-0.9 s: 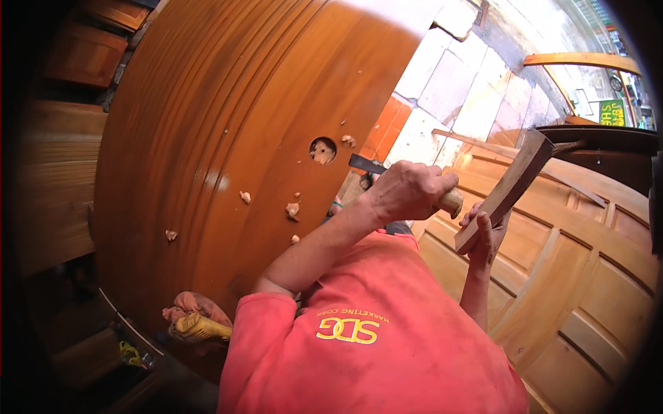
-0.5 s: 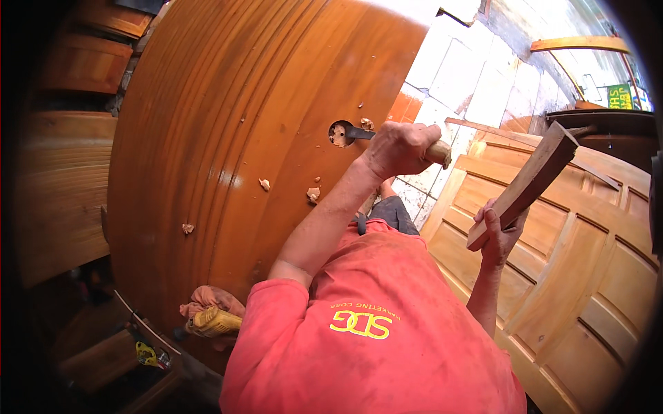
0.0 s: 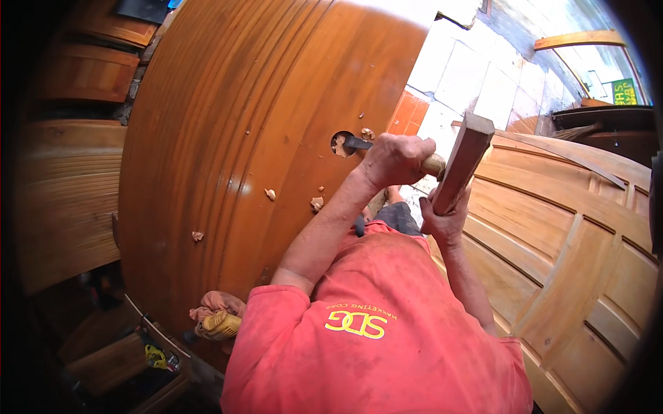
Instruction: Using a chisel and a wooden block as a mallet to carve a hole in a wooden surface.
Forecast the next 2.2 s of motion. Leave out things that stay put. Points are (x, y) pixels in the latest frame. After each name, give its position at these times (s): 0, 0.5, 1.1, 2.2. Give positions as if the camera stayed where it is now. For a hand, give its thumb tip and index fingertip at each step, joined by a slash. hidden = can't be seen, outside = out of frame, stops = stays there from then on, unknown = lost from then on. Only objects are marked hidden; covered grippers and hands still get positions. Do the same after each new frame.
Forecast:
wood-handled chisel: (395, 154) (389, 157) (378, 170) (305, 232)
long wooden block: (462, 164) (473, 163) (433, 185) (464, 171)
left hand: (436, 155)/(421, 150) (422, 164)/(414, 157) (408, 181)/(401, 175) (329, 213)/(318, 192)
right hand: (424, 197)/(447, 183) (441, 197)/(460, 185) (403, 214)/(435, 195) (434, 201)/(458, 186)

